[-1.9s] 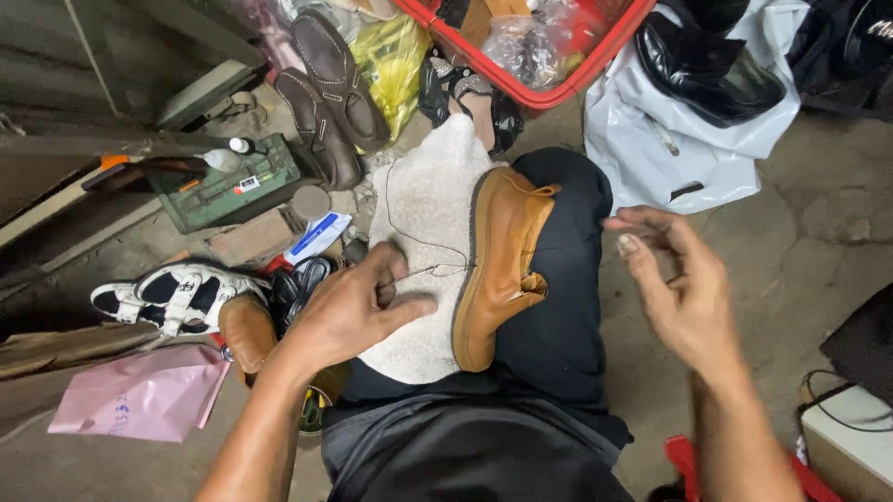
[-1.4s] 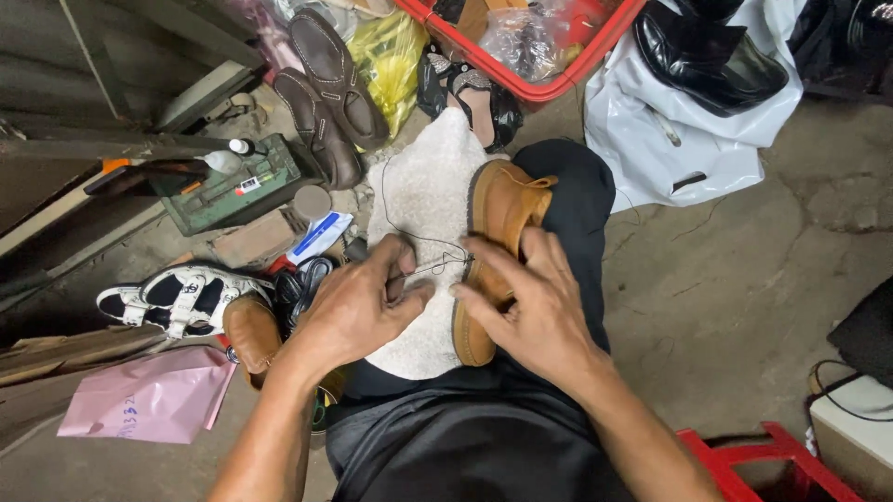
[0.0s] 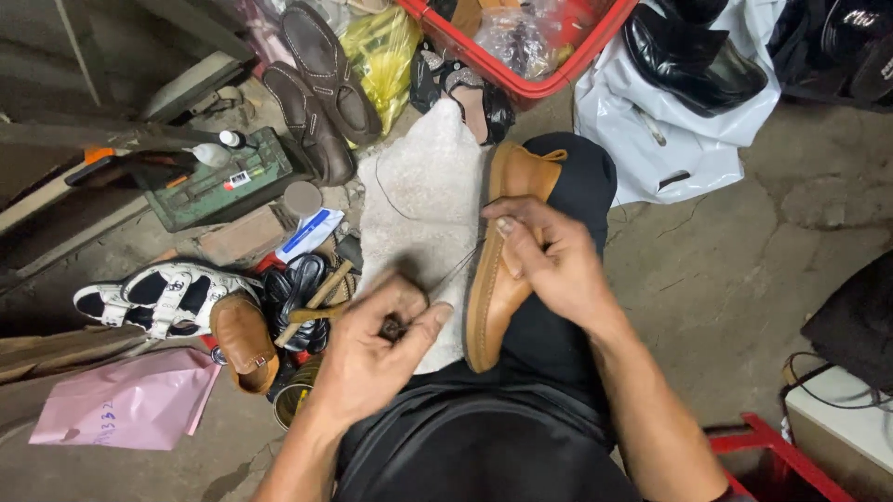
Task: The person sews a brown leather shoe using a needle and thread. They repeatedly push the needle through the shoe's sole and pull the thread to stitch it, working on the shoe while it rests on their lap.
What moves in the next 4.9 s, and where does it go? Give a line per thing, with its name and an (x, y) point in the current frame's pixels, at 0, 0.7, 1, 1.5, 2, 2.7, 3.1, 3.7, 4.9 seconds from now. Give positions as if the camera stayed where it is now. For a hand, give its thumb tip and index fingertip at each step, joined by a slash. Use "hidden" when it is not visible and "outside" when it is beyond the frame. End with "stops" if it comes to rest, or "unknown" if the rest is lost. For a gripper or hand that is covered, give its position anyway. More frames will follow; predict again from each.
wooden-handled stitching needle: (393, 328) (375, 316) (398, 300) (415, 276) (54, 455) (427, 311) (437, 310) (414, 304) (377, 277)
dark sewing thread: (449, 268) (435, 213) (445, 225) (417, 206) (422, 272) (461, 278) hidden hidden (438, 247)
left hand: (441, 306)/(407, 329) (422, 302)/(428, 284) (428, 289)/(428, 266) (442, 274)/(453, 264) (83, 437)/(97, 443) (446, 300)/(455, 264) (464, 292)/(475, 280) (444, 282)/(448, 271) (415, 271)/(405, 262)
right hand: (507, 220)/(488, 212) (551, 246)/(553, 211) (603, 241)/(620, 248) (612, 243)/(632, 227) (526, 252)/(562, 265) (650, 231)/(657, 239) (684, 170)/(669, 198) (634, 153)/(629, 189) (510, 277)/(511, 274)

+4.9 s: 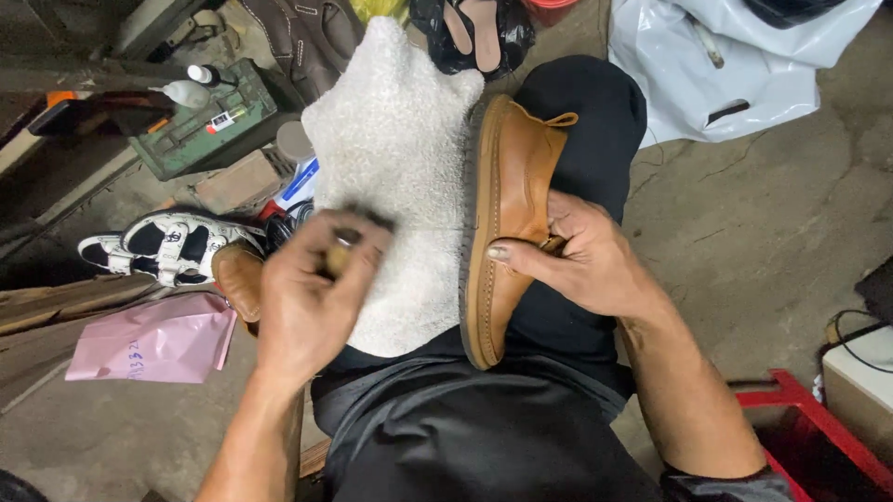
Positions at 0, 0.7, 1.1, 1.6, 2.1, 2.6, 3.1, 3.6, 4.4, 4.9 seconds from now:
tan leather shoe: (508, 227) (505, 215) (494, 218) (487, 219) (483, 239) (470, 228) (473, 229) (480, 229) (487, 222) (490, 220)
wooden-handled stitching needle: (340, 251) (435, 256) (432, 248) (442, 257) (417, 250) (405, 229) (413, 235) (424, 233) (376, 223) (366, 240)
dark sewing thread: (426, 230) (426, 230) (426, 230) (426, 230) (420, 217) (421, 209) (421, 203) stops
left hand: (385, 244)/(375, 232) (387, 302)/(430, 253) (382, 308)/(427, 246) (405, 291)/(452, 234) (402, 270)/(434, 251) (363, 258)/(406, 220) (401, 243)/(412, 244) (406, 225)/(431, 243) (414, 240)/(356, 242) (404, 255)/(378, 262)
right hand: (499, 250)/(502, 246) (498, 244)/(492, 229) (488, 238)/(489, 233) (484, 231)/(500, 237) (547, 198)/(555, 234) (559, 236)/(554, 217) (505, 209)/(494, 198) (490, 221)/(482, 228) (521, 214)/(494, 203) (580, 167)/(575, 134)

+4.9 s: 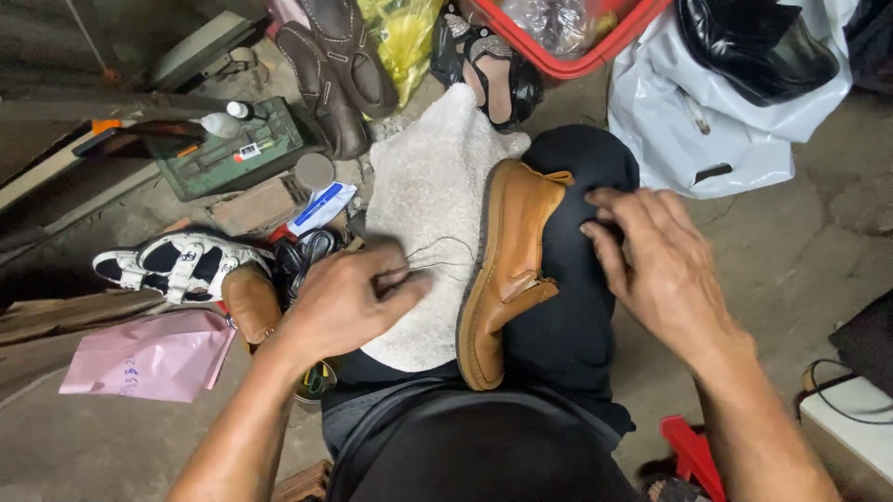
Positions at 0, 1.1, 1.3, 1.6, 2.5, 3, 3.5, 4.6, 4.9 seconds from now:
tan leather shoe: (507, 269) (506, 271) (514, 268) (514, 268) (511, 272) (514, 277) (526, 281) (531, 218) (533, 201)
wooden-handled stitching needle: (391, 279) (380, 333) (383, 319) (453, 320) (243, 400) (330, 375) (438, 344) (457, 354) (466, 325)
dark sewing thread: (441, 247) (430, 266) (438, 267) (449, 249) (419, 295) (407, 306) (408, 315) (459, 284) (474, 274)
left hand: (425, 296)/(399, 300) (396, 293)/(363, 325) (397, 283)/(381, 290) (438, 282)/(455, 264) (290, 408)/(280, 408) (118, 411)/(105, 436) (461, 328)/(472, 299) (501, 348)/(470, 266) (419, 321)/(429, 283)
right hand: (589, 228)/(586, 201) (536, 260)/(551, 183) (585, 276)/(586, 255) (707, 215)/(739, 198) (550, 279)/(540, 261) (661, 234)/(678, 241) (563, 283)/(545, 273) (523, 269)/(521, 257) (522, 251)/(530, 236)

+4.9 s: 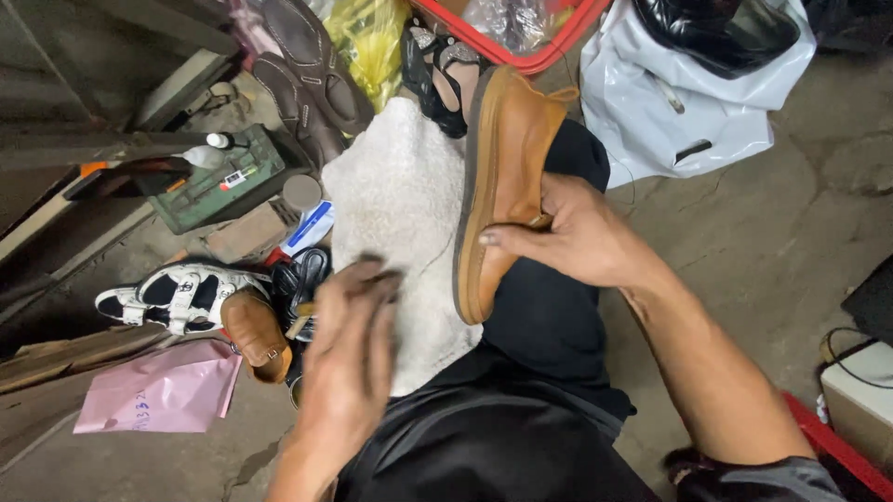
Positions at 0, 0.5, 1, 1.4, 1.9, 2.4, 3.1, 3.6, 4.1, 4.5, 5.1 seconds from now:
tan leather shoe: (502, 192) (497, 205) (490, 215) (489, 248) (480, 248) (484, 242) (499, 234) (467, 267) (473, 259) (474, 265) (494, 263)
wooden-handled stitching needle: (439, 318) (448, 262) (446, 264) (434, 295) (432, 288) (448, 299) (426, 299) (409, 299) (414, 285) (409, 291) (416, 292)
dark sewing thread: (433, 261) (433, 261) (433, 261) (433, 261) (433, 261) (433, 261) (433, 261) (433, 261) (419, 289) (401, 300) (429, 279)
left hand: (391, 318)/(398, 280) (424, 309)/(442, 259) (417, 313)/(442, 267) (403, 339)/(431, 296) (367, 346)/(405, 355) (445, 316)/(465, 274) (468, 320)/(478, 275) (393, 311)/(412, 299) (391, 298)/(411, 303) (394, 304)/(412, 310) (413, 301)/(413, 320)
right hand: (490, 241)/(497, 226) (491, 246)/(501, 244) (490, 252)/(501, 245) (484, 279)/(485, 274) (472, 277)/(480, 274) (489, 256)/(517, 275) (503, 258)/(529, 279) (626, 219)/(606, 195) (576, 283)/(564, 275) (529, 255)/(514, 261) (492, 275)/(487, 276)

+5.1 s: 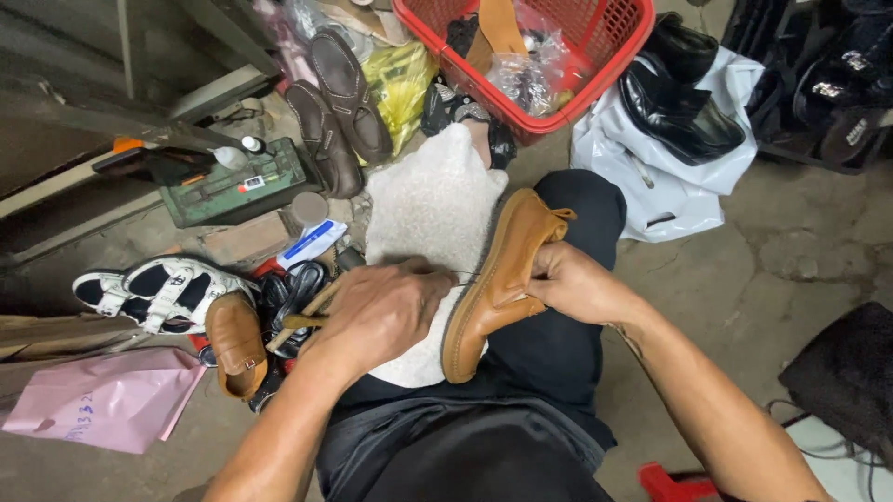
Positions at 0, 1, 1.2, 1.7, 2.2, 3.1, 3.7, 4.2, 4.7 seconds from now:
wooden-handled stitching needle: (444, 286) (456, 286) (455, 281) (441, 281) (453, 282) (450, 282) (439, 288) (426, 298) (435, 281)
left hand: (442, 292)/(437, 312) (464, 282)/(456, 296) (473, 291)/(445, 288) (466, 290)/(430, 286) (464, 283)/(444, 299) (468, 283)/(437, 292) (451, 292)/(422, 313) (447, 289)/(446, 294) (453, 282)/(455, 290)
right hand: (505, 284)/(498, 287) (527, 270)/(512, 263) (523, 267)/(509, 266) (518, 266)/(515, 258) (550, 285)/(487, 271) (543, 278)/(484, 272) (539, 276)/(487, 277) stops

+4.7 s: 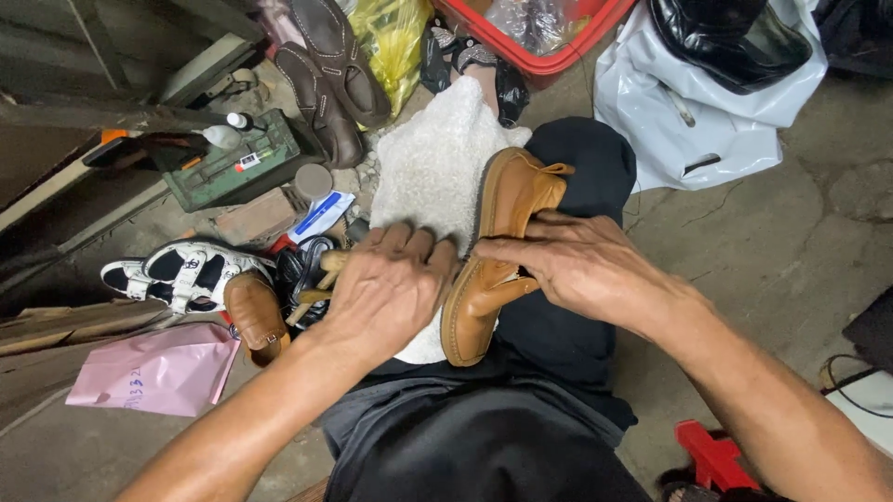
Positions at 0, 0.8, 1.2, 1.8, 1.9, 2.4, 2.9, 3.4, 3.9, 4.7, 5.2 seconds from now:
wooden-handled stitching needle: (419, 261) (428, 259) (323, 245) (374, 271) (386, 266) (383, 285) (421, 308) (347, 348) (394, 305) (149, 362) hidden
dark sewing thread: hidden (447, 256) (425, 262) (430, 257) (435, 258) (432, 253) (453, 274) (417, 283) (446, 278) (413, 278) (411, 290)
left hand: (437, 260)/(443, 268) (455, 271)/(412, 267) (399, 264)/(329, 267) (426, 291)/(364, 289) (435, 288)/(375, 284) (409, 289)/(405, 274) (445, 299)/(429, 279) (382, 324)/(353, 354) (417, 284)/(391, 285) (198, 348)/(196, 355) (159, 363)/(144, 388)
right hand: (528, 253)/(477, 250) (527, 247)/(475, 244) (534, 242)/(481, 240) (601, 265)/(607, 273) (636, 219)/(662, 244) (512, 249)/(565, 170) (506, 243)/(539, 167) (475, 251)/(523, 157) (641, 237)/(673, 258) (544, 269)/(545, 259) (636, 217)/(654, 230)

